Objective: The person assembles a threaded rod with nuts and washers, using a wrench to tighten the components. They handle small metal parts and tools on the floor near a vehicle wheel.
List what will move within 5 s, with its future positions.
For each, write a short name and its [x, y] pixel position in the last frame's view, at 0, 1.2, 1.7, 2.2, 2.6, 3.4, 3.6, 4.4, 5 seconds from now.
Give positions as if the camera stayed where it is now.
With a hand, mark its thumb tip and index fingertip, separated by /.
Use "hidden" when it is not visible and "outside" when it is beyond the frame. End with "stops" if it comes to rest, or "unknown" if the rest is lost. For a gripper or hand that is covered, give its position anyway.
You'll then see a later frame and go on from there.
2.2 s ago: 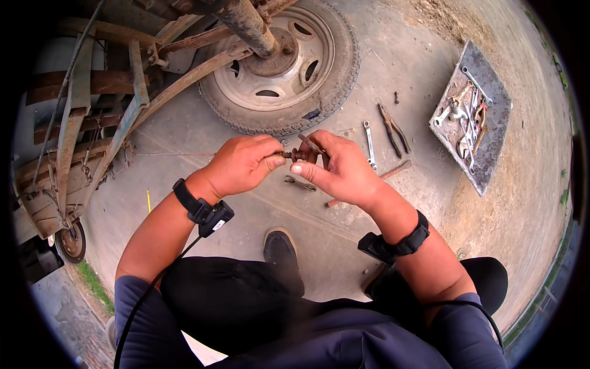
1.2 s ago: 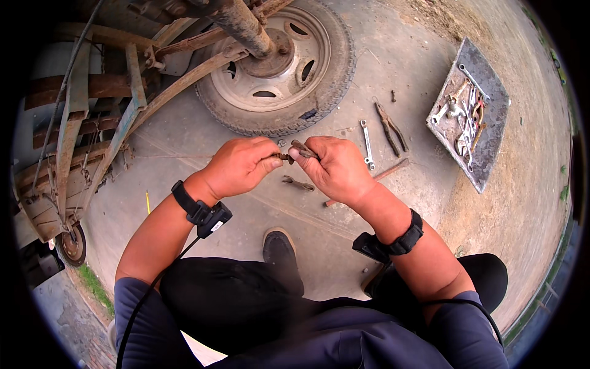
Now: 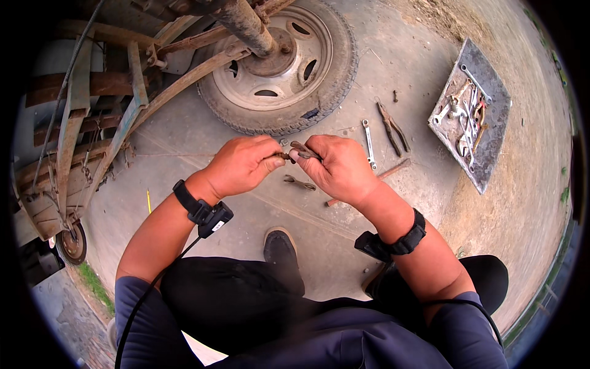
rusty threaded rod with spring: [279, 155] [266, 153] stops
left hand: [279, 162]/[276, 157] [265, 162]/[263, 153] [266, 162]/[263, 152] [268, 163]/[264, 153] stops

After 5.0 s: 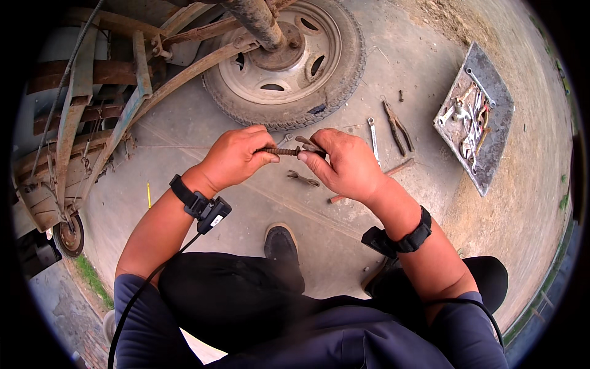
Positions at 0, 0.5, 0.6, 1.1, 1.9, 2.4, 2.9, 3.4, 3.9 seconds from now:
rusty threaded rod with spring: [275, 150] [274, 149] [275, 150] [242, 181] [232, 207] [246, 192] [244, 187] stops
dark rusty open-end wrench: [311, 144] [314, 139] [329, 165] [281, 178] [307, 240] [295, 190] [285, 186] [291, 178] [313, 195]
left hand: [275, 160]/[269, 151] [274, 158]/[269, 150] [273, 159]/[268, 151] [248, 187]/[237, 178] [239, 205]/[255, 197] [257, 187]/[270, 187] [255, 184]/[264, 183] [255, 180]/[266, 180] [258, 179]/[268, 178]
right hand: [307, 155]/[316, 153] [304, 146]/[314, 159] [302, 140]/[308, 166] [270, 192]/[294, 189] [273, 211]/[281, 233] [286, 198]/[296, 211] [282, 198]/[292, 201] [285, 191]/[292, 191] [285, 187]/[294, 199]

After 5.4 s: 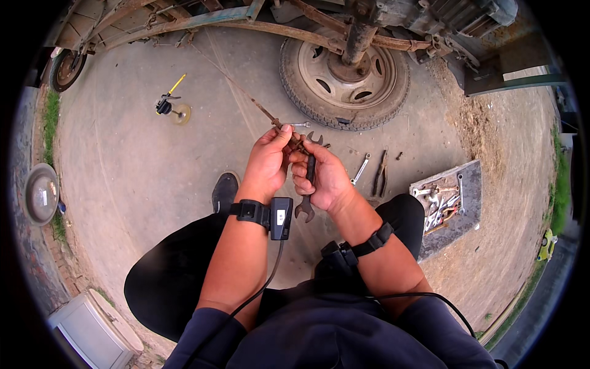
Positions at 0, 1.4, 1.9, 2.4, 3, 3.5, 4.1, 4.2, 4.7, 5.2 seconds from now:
dark rusty open-end wrench: [310, 173] [323, 168] [318, 142] [308, 152] [308, 139] [322, 143] [323, 145] [313, 136] [311, 138] [304, 142]
right hand: [309, 140]/[300, 158] [305, 138]/[301, 153] [299, 149]/[311, 152] [301, 147]/[310, 152] [296, 151]/[314, 146] [301, 143]/[307, 157] [300, 146]/[307, 155] [299, 144]/[313, 146] [300, 147]/[312, 148] [302, 148]/[314, 153]

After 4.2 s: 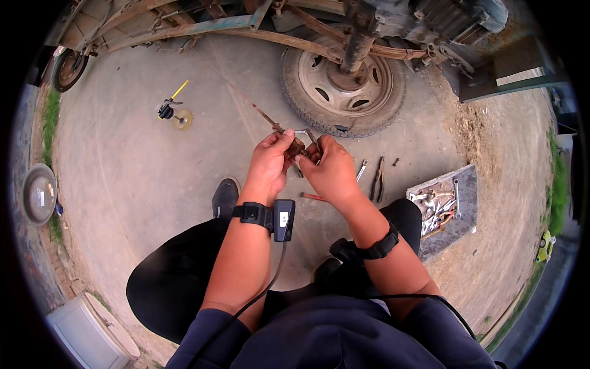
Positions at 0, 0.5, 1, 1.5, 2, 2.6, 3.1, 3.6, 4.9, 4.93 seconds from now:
right hand: [300, 149]/[313, 151] [301, 152]/[312, 153] [302, 153]/[314, 158] [301, 153]/[311, 161] [301, 151]/[315, 159] [307, 152]/[316, 159] [308, 148]/[319, 154] [306, 157]/[316, 167] stops

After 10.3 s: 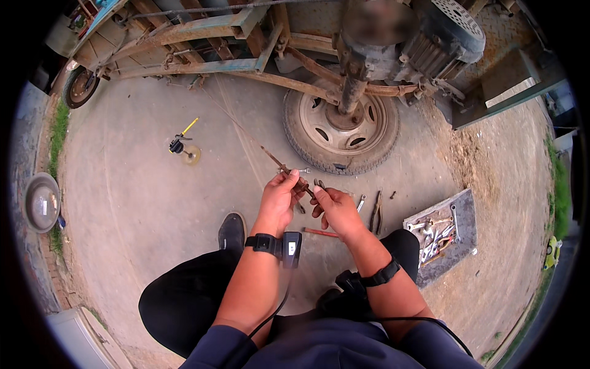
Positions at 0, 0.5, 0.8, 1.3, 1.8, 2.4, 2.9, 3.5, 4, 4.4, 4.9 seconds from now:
dark rusty open-end wrench: [321, 186] [323, 188] [322, 189] [317, 197] [325, 189] [335, 214] [337, 214] [335, 214] [338, 217] [341, 220] [334, 211]
small rusty nut: [320, 196] [320, 196] [322, 198] [324, 203] [323, 196] [324, 196] [327, 196] [326, 198] [329, 201] [332, 205] [329, 214]
right hand: [311, 196]/[316, 202] [310, 195]/[316, 200] [312, 195]/[314, 204] [311, 200]/[324, 195] [317, 195]/[327, 195] [325, 202]/[320, 194] [328, 205]/[322, 194] [327, 205]/[321, 195] [331, 206]/[325, 197] [331, 207]/[329, 203] [328, 217]/[328, 217]

